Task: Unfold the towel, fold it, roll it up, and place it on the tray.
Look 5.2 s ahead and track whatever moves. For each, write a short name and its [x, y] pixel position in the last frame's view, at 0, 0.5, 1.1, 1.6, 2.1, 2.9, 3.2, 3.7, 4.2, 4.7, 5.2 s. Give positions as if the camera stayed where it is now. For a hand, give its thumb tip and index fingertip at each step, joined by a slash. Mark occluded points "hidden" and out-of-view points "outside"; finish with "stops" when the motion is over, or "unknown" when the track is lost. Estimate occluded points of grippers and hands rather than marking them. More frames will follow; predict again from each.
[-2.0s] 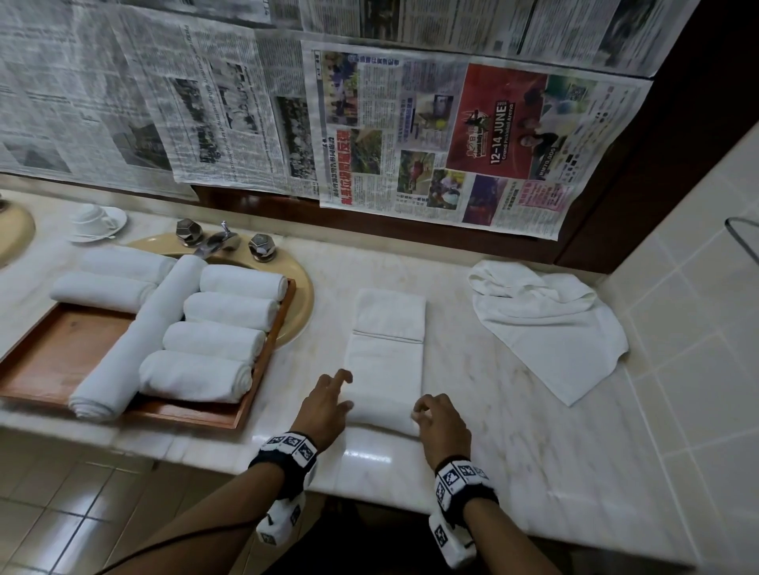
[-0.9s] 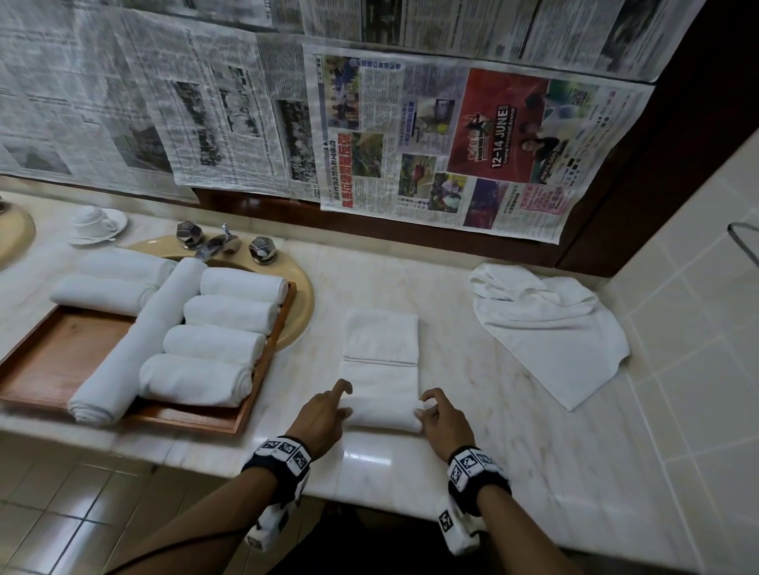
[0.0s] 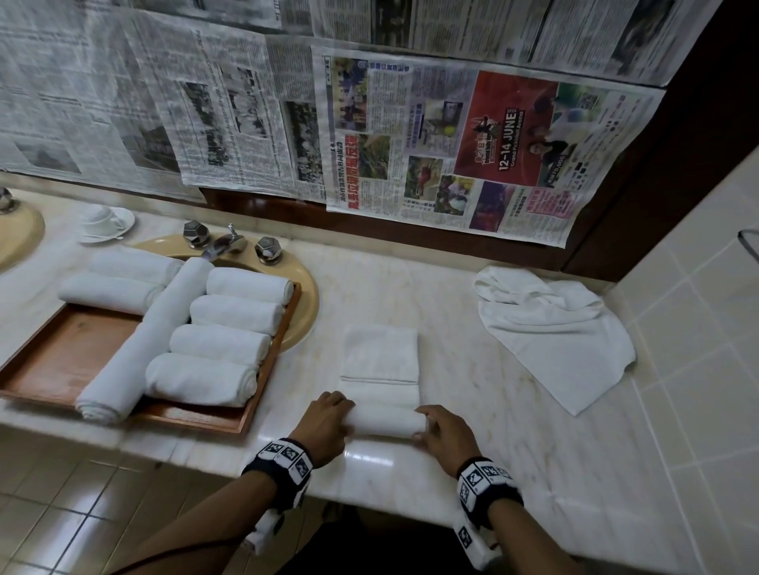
white hand towel: [382, 384] [381, 385] [384, 393] [382, 387] [387, 370] [387, 355] [388, 349] [391, 341] [390, 334] [390, 329] [391, 340]
left hand: [349, 428]/[355, 405] [341, 423]/[355, 403] [350, 436]/[374, 415] [350, 439]/[370, 417] [358, 419]/[378, 402] [379, 399]/[380, 380] [381, 374]/[384, 365] [388, 364]/[387, 358] [393, 346]/[390, 346] [381, 371]/[385, 337] [378, 361]/[386, 339]
right hand: [415, 433]/[416, 413] [416, 412]/[427, 407] [423, 417]/[402, 401] [413, 324]/[412, 322] [423, 334]/[422, 327] [397, 390]/[398, 380] [396, 402]/[405, 372] [402, 385]/[401, 364] [402, 381]/[401, 352] [400, 351]/[403, 336] [404, 369]/[402, 347]

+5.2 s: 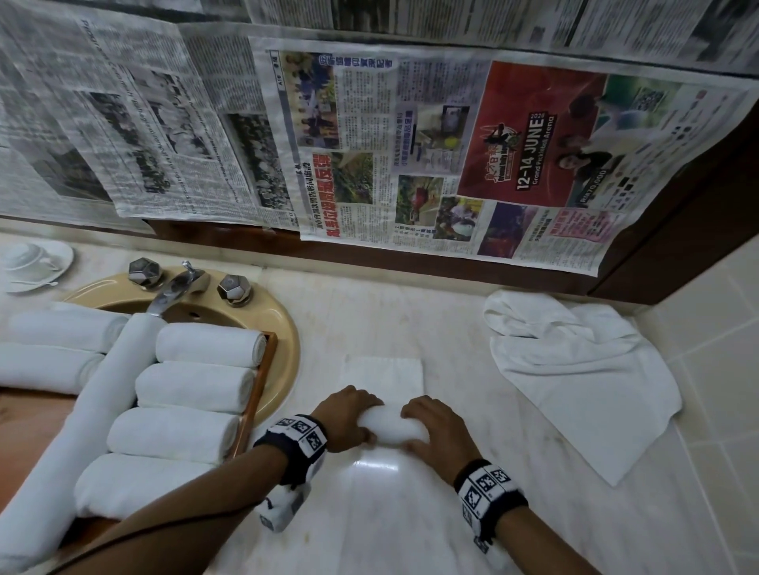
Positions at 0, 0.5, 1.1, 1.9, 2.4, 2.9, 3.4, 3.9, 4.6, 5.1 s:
white hand towel: [388, 407] [391, 408] [390, 384] [395, 386] [374, 371] hidden hidden hidden hidden [27, 409]
left hand: [374, 436]/[382, 401] [380, 442]/[379, 393] [385, 384]/[378, 354] [388, 407]/[381, 366] [366, 396]/[361, 350] unknown
right hand: [406, 449]/[403, 419] [403, 421]/[405, 399] [404, 401]/[402, 379] [402, 397]/[405, 375] [412, 383]/[416, 367] unknown

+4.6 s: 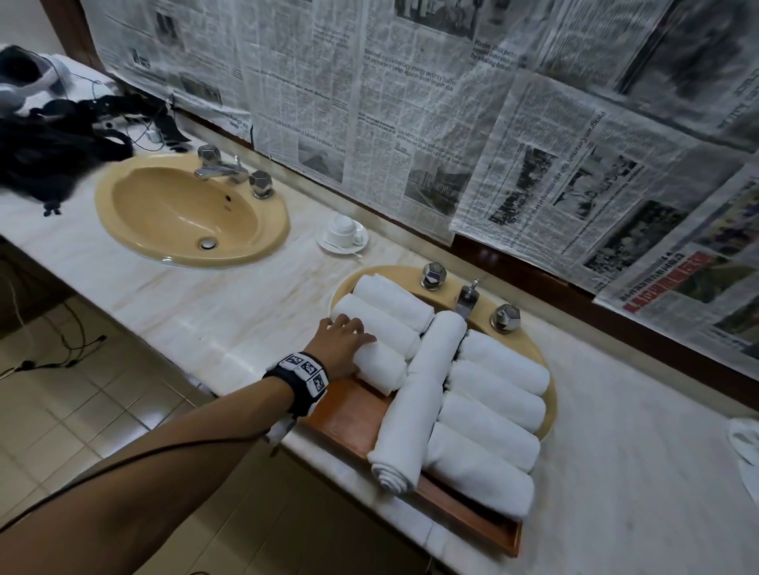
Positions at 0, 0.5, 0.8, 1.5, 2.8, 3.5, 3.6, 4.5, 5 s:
white hand towel: [747, 453] [747, 453] [747, 453] [747, 453] hidden outside outside outside outside

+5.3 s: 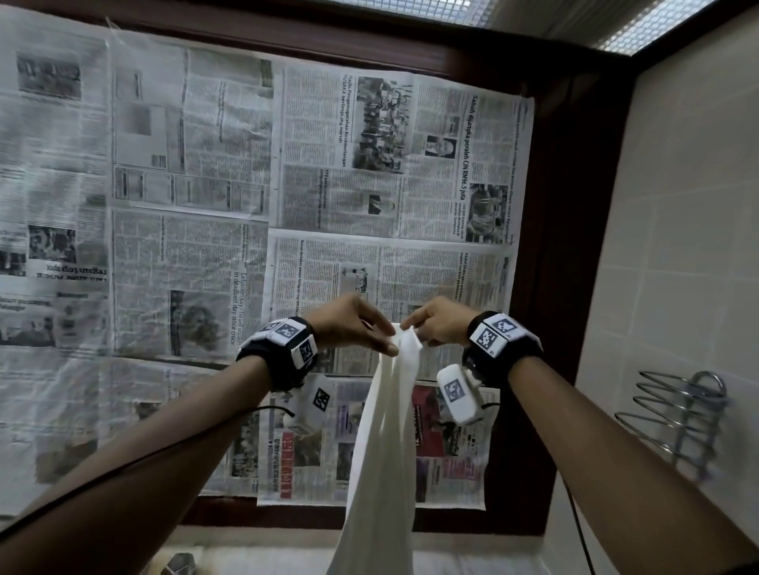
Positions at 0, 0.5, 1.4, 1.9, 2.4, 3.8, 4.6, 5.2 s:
white hand towel: [383, 456] [370, 464] [307, 426] [312, 438] [407, 549] outside outside outside
left hand: [397, 351]/[395, 336] [379, 341]/[377, 338] [278, 278]/[278, 275] [284, 263]/[291, 254] [326, 266]/[332, 273] [333, 550]/[337, 554] outside outside
right hand: [417, 333]/[404, 333] [394, 338]/[395, 342] [370, 283]/[369, 277] [393, 278]/[389, 270] [492, 264]/[485, 278] [407, 547]/[406, 549] outside outside

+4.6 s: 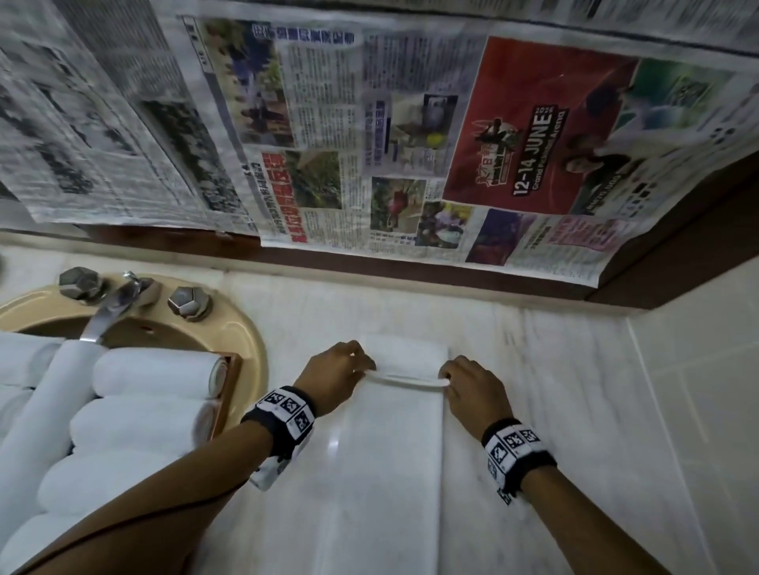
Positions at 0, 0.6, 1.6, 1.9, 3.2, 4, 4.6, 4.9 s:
white hand towel: [389, 456] [390, 462] [396, 424] [394, 434] [394, 459] [394, 458] [394, 458] [393, 467]
left hand: [362, 372]/[374, 368] [388, 412]/[382, 366] [385, 364]/[382, 332] [384, 389]/[383, 355] [384, 510]/[383, 464] outside/[369, 571] outside outside
right hand: [458, 397]/[446, 388] [417, 426]/[424, 373] [416, 371]/[423, 344] [413, 397]/[418, 366] [409, 531]/[417, 490] outside outside outside

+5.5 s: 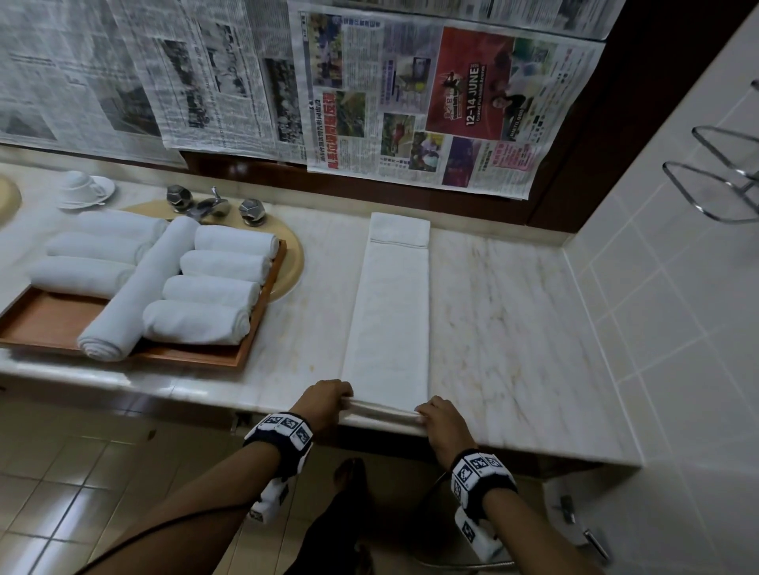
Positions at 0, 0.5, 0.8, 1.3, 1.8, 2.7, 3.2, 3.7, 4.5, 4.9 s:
left hand: [343, 401]/[349, 396] [346, 395]/[354, 385] [348, 426]/[348, 412] [354, 395]/[345, 401] [346, 385]/[354, 391] [344, 382]/[361, 370] [356, 417]/[355, 395] [349, 376]/[367, 356] [354, 384]/[357, 378] [347, 360]/[367, 340]
right hand: [430, 423]/[415, 416] [424, 413]/[420, 409] [412, 465]/[420, 440] [426, 412]/[419, 410] [425, 424]/[427, 417] [437, 395]/[430, 393] [427, 432]/[424, 407] [427, 382]/[425, 376] [427, 383]/[418, 374] [427, 363]/[430, 358]

